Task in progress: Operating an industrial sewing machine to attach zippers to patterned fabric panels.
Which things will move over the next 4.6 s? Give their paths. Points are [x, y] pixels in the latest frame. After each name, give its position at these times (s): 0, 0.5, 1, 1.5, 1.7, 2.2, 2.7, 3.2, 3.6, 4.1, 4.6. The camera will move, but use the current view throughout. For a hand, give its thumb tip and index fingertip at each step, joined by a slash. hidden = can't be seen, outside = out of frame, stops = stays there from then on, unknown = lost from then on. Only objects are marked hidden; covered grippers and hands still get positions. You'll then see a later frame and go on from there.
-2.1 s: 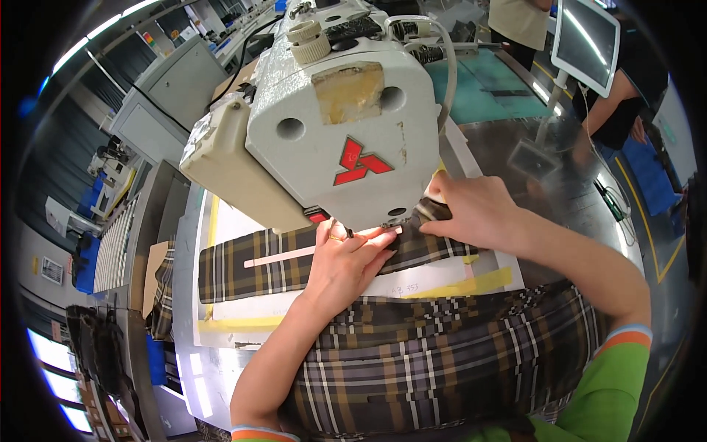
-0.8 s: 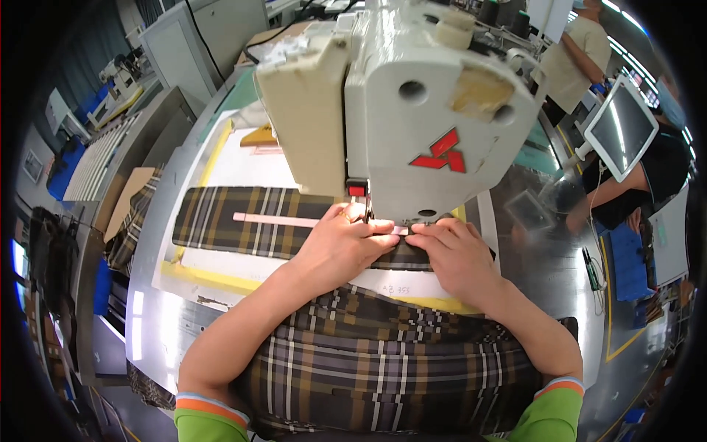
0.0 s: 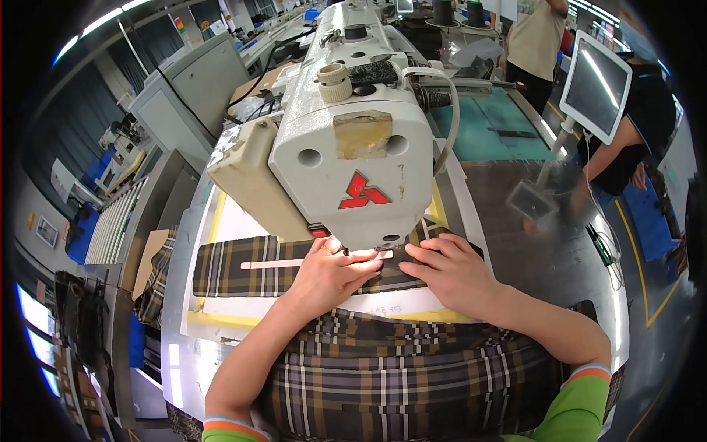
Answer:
plaid fabric panel with slit: [318, 265] [316, 262] [314, 257] [323, 252] [327, 255] [382, 256] [457, 251] [517, 295] [583, 410] [606, 401] [606, 401]
plaid fabric panel with slit: [403, 396] [403, 396] [403, 396] [403, 396] [403, 396] [403, 396] [403, 396] [403, 396] [403, 396] [403, 396] [495, 376]
left hand: [374, 277]/[380, 266] [370, 279]/[380, 266] [374, 271]/[382, 259] [353, 282]/[359, 264] [263, 290]/[268, 271] [242, 285]/[248, 270] [286, 281]/[309, 265] [304, 343]/[321, 325] outside [467, 422]/[501, 397] [336, 405]/[339, 370]
right hand: [430, 278]/[409, 266] [435, 279]/[412, 270] [435, 276]/[415, 264] [495, 253]/[494, 223] [501, 250]/[502, 220] [536, 238]/[545, 206] [570, 235]/[578, 201] [619, 255]/[621, 256] [634, 386]/[636, 385] [645, 347]/[651, 337] [565, 350]/[569, 337]

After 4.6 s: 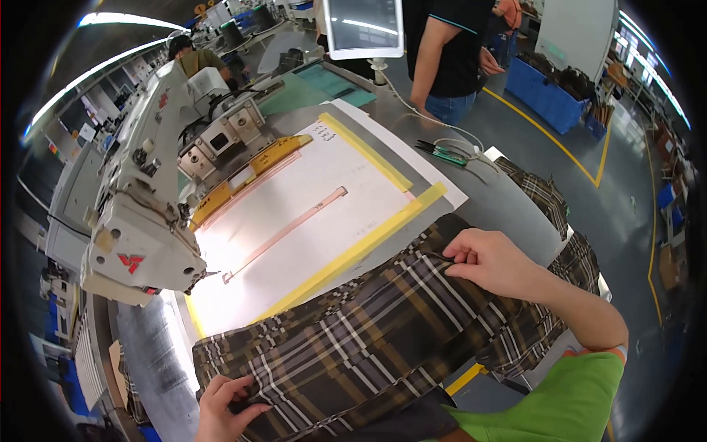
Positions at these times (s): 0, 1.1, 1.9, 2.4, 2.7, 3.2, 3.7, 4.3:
plaid fabric panel with slit: [370, 337] [208, 357] [236, 302] [232, 299] [238, 298] [242, 271] [241, 261] [237, 263]
left hand: [267, 412]/[248, 383] [221, 375]/[212, 370] [238, 323]/[228, 326] [231, 313]/[236, 292] [241, 304]/[236, 283] [218, 293]/[217, 286] [237, 296]/[237, 282] [243, 300]/[240, 286]
right hand: [452, 274]/[453, 259] [378, 220]/[380, 212] [371, 171]/[380, 166] [391, 189]/[397, 181] [392, 191]/[397, 183] [361, 174]/[371, 165] [363, 165]/[372, 158] [367, 160]/[369, 142]

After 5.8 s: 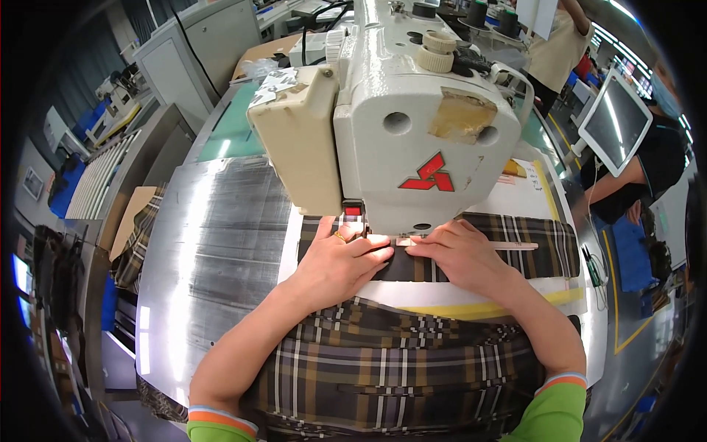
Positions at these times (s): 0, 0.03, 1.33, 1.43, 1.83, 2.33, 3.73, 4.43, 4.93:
plaid fabric panel with slit: [453, 250] [451, 248] [452, 248] [453, 247] [459, 241] [462, 239] [317, 246] stops
left hand: [377, 266]/[388, 253] [378, 266]/[388, 253] [379, 268]/[389, 258] [377, 269]/[388, 259] [372, 262]/[381, 250] [326, 276]/[335, 265] [378, 266]/[391, 245] [393, 269]/[398, 248] [393, 268]/[399, 249]
right hand: [436, 257]/[412, 249] [436, 257]/[414, 249] [438, 256]/[418, 249] [438, 256]/[418, 249] [437, 253]/[417, 242] [568, 236]/[570, 219] [423, 230]/[426, 211] [411, 243]/[401, 214] [414, 239]/[399, 217]

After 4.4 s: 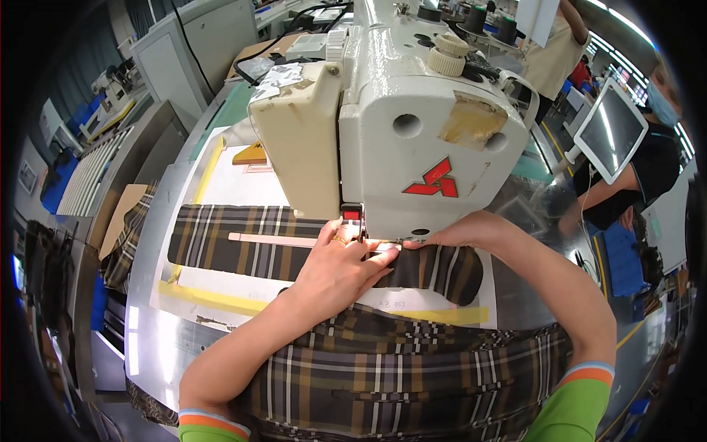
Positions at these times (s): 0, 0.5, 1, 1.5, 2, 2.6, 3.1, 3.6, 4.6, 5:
left hand: [388, 273]/[393, 253] [388, 273]/[395, 254] [373, 274]/[395, 256] [375, 275]/[393, 257] [370, 274]/[391, 255] [376, 267]/[376, 250] [370, 272]/[384, 258] [372, 275]/[381, 257] [365, 269]/[381, 255] [363, 267]/[379, 257]
right hand: [407, 247]/[397, 218] [411, 244]/[395, 221] [408, 248]/[398, 221] [407, 250]/[400, 226] [408, 255]/[410, 234] [426, 272]/[403, 260] [427, 273]/[408, 257] [430, 274]/[413, 259] [437, 277]/[420, 264] [443, 281]/[423, 268]

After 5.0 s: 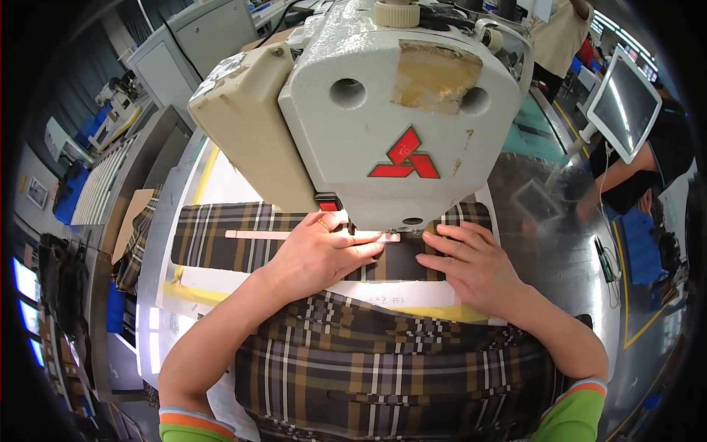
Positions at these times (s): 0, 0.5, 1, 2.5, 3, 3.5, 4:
plaid fabric panel with slit: [304, 241] [304, 235] [329, 233] [489, 256] [558, 421] [586, 417] [586, 417]
plaid fabric panel with slit: [398, 389] [398, 389] [398, 389] [398, 389] [398, 389] [398, 389] [424, 359]
left hand: [363, 260]/[379, 248] [363, 256]/[379, 243] [345, 270]/[356, 248] [287, 269]/[308, 257] outside [459, 425]/[488, 421] [314, 387]/[329, 348]
right hand: [449, 272]/[426, 259] [450, 269]/[424, 253] [502, 236]/[500, 213] [601, 243]/[603, 247] [615, 401]/[622, 390] [620, 393]/[630, 386] [560, 361]/[568, 340]

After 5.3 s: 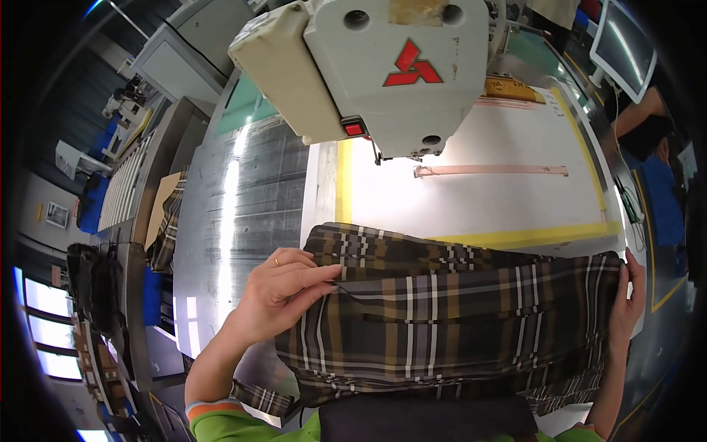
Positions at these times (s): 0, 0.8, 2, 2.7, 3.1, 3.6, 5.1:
plaid fabric panel with slit: [458, 315] [482, 194] [476, 187] [474, 186] [473, 186] [474, 185] [452, 175]
left hand: [332, 289]/[341, 266] [404, 202]/[399, 185] [409, 210]/[418, 192] [404, 209]/[409, 195] [403, 213]/[410, 197] [402, 211]/[408, 196] [326, 222]/[336, 210]
right hand: [627, 272]/[629, 253] [610, 163]/[607, 155] [466, 194]/[441, 184] [463, 192]/[443, 183] [465, 192]/[446, 183] [465, 194]/[445, 183] [584, 162]/[589, 147]

